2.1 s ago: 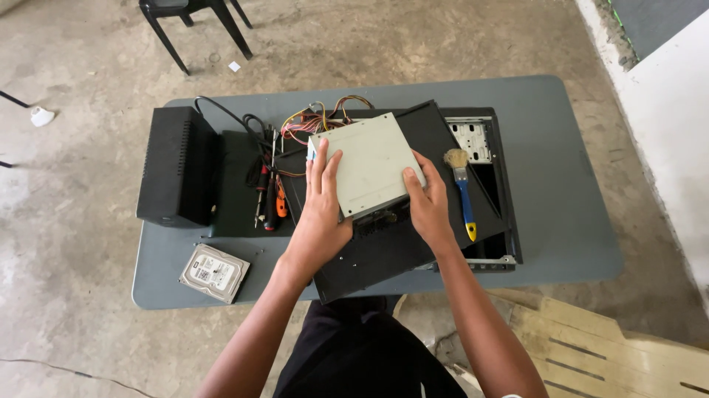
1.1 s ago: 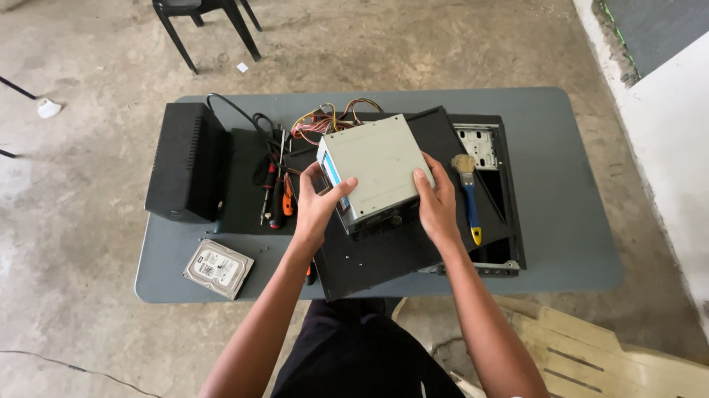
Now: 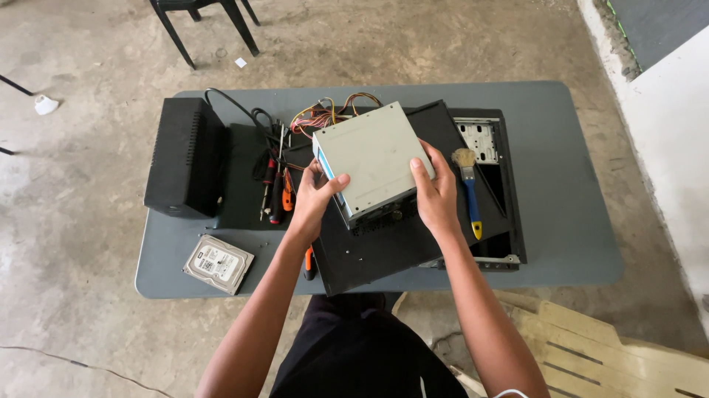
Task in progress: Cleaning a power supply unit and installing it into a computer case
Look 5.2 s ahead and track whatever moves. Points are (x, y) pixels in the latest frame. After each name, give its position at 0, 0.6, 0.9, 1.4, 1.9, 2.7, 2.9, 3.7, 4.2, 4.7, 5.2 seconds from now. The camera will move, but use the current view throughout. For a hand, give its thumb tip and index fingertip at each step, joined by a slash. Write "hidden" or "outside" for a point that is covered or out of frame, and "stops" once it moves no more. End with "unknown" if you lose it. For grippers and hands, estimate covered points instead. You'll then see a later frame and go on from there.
grey metal power supply cover: (371, 157) (371, 161) (371, 162) (371, 163) (372, 162) (373, 170) (371, 172) (376, 172) (380, 177) (379, 170) (375, 143)
power supply unit body with circuit board and coloured wires: (373, 179) (374, 182) (374, 183) (374, 183) (374, 182) (375, 187) (374, 188) (377, 189) (380, 192) stops
left hand: (352, 174)/(332, 165) (345, 175)/(331, 176) (348, 177)/(332, 181) (346, 177)/(334, 184) (346, 179)/(336, 190) (354, 190)/(336, 200) (356, 191)/(337, 196) (347, 183)/(343, 202) (354, 176)/(347, 187) (345, 173)/(335, 190) (334, 133)/(323, 157)
right hand: (410, 161)/(409, 141) (411, 161)/(412, 140) (412, 162)/(413, 140) (416, 163)/(415, 143) (421, 160)/(416, 141) (420, 170)/(415, 154) (418, 171)/(413, 155) (396, 176)/(407, 161) (402, 192)/(420, 176) (405, 183)/(419, 166) (426, 144)/(430, 155)

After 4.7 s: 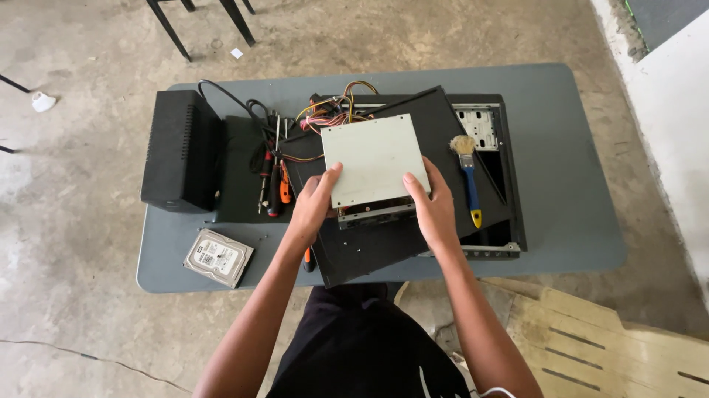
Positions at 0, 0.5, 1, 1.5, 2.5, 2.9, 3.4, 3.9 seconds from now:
grey metal power supply cover: (373, 160) (369, 132) (371, 160) (375, 167) (374, 172) (373, 175) (373, 177) (374, 185)
left hand: (339, 164)/(331, 181) (325, 123)/(317, 148) (331, 155)/(320, 148) (327, 150)/(321, 150) (334, 154)/(330, 169) (335, 156)/(331, 165) (333, 159)/(333, 170) (337, 165)/(333, 170)
right hand: (400, 173)/(415, 155) (421, 133)/(426, 144) (404, 169)/(413, 158) (406, 169)/(411, 160) (407, 171)/(412, 167) (406, 176)/(412, 172) (405, 181)/(412, 176) (401, 185)/(411, 176)

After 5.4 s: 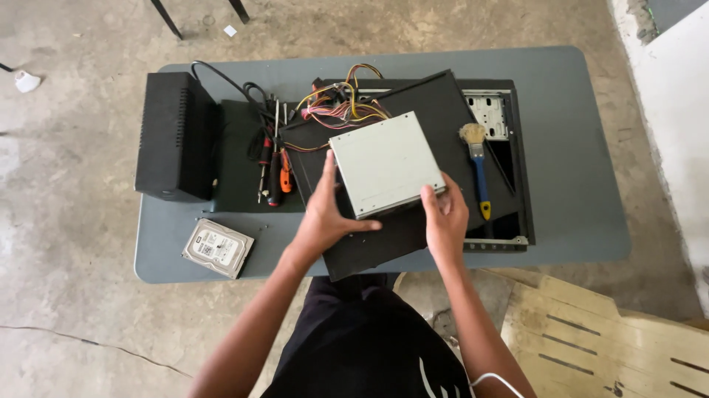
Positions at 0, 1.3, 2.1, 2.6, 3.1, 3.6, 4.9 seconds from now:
grey metal power supply cover: (387, 164) (389, 162) (391, 161) (390, 161) (397, 155) (409, 154) (414, 147)
power supply unit body with circuit board and coloured wires: (387, 175) (389, 174) (391, 173) (391, 173) (397, 168) (403, 168) (405, 173)
left hand: (380, 228)/(326, 145) (377, 179)/(338, 166) (372, 172)/(348, 164) (373, 179)/(334, 167) (365, 178)/(336, 140) (402, 215)/(413, 127) (402, 196)/(416, 135)
right hand: (423, 188)/(434, 174) (394, 194)/(436, 167) (399, 201)/(439, 167) (399, 199)/(438, 165) (415, 192)/(458, 144) (365, 224)/(460, 173) (376, 216)/(449, 171)

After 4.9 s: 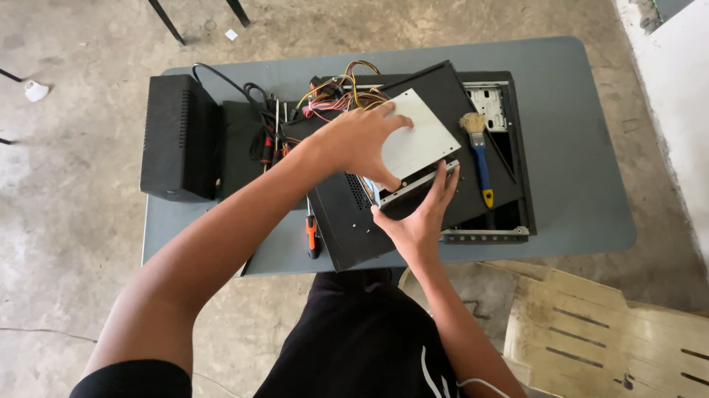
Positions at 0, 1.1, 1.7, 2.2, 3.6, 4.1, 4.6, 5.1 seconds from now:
grey metal power supply cover: (408, 137) (407, 125) (404, 128) (392, 112) (401, 129) (396, 126) (390, 129) (397, 127)
left hand: (396, 186)/(409, 126) (388, 185)/(407, 110) (379, 190)/(403, 113) (362, 156)/(382, 98) (388, 192)/(395, 124) (386, 182)/(386, 115) (334, 141)/(335, 134) (349, 136)/(336, 104)
right hand: (373, 208)/(443, 160) (378, 209)/(430, 163) (382, 210)/(432, 162) (379, 211)/(429, 163) (371, 209)/(432, 161) (381, 196)/(479, 134) (396, 139)/(455, 112) (402, 151)/(450, 112)

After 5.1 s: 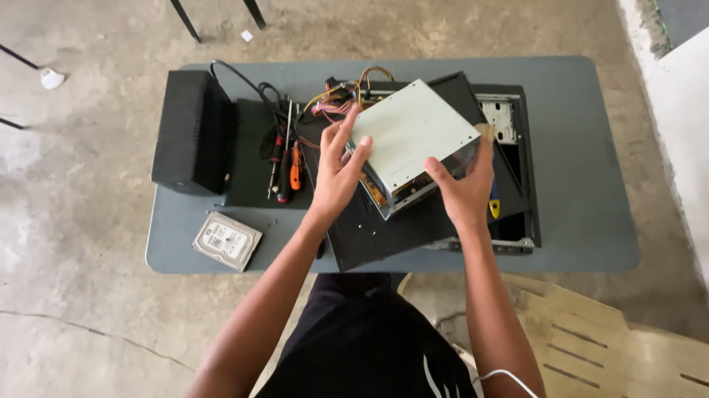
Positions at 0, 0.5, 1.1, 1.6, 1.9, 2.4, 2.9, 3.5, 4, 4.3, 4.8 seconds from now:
left hand: (365, 141)/(354, 110) (384, 140)/(366, 100) (398, 229)/(357, 110) (401, 216)/(374, 106) (388, 213)/(372, 107) (389, 216)/(362, 114) (393, 217)/(356, 117) (394, 220)/(339, 124) (396, 219)/(336, 126) (388, 220)/(339, 127) (368, 221)/(349, 119)
right hand: (418, 159)/(466, 123) (437, 160)/(474, 131) (431, 172)/(471, 141) (459, 161)/(477, 135) (449, 156)/(472, 126) (447, 160)/(468, 132) (449, 161)/(468, 134) (449, 152)/(466, 126) (475, 151)/(468, 129) (489, 151)/(477, 133) (459, 166)/(456, 151)

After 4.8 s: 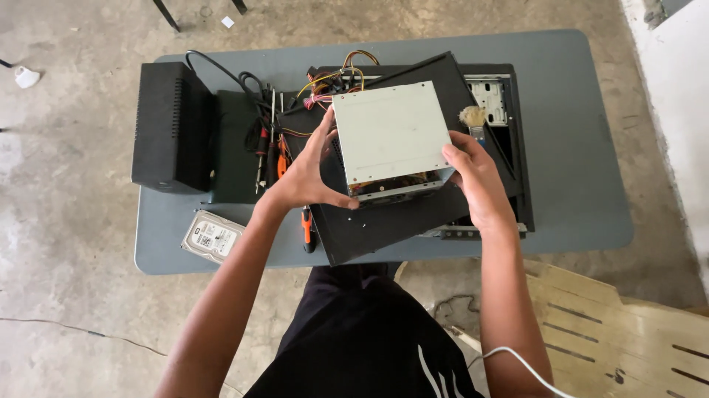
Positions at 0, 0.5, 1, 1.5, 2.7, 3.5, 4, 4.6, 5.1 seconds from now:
grey metal power supply cover: (391, 133) (389, 131) (392, 141) (390, 144) (391, 146) (386, 151) (386, 152) stops
left hand: (355, 212)/(330, 106) (357, 212)/(327, 110) (358, 216)/(332, 112) (360, 212)/(332, 120) (342, 120)/(345, 118) (342, 124)/(344, 116) (345, 123)/(346, 117) (346, 128)/(346, 119) (349, 120)/(345, 124)
right hand: (446, 151)/(443, 135) (437, 154)/(440, 130) (434, 160)/(435, 143) (433, 163)/(433, 144) (417, 126)/(423, 97) (414, 130)/(421, 106) (418, 131)/(424, 110) (413, 134)/(420, 118) (413, 124)/(421, 115)

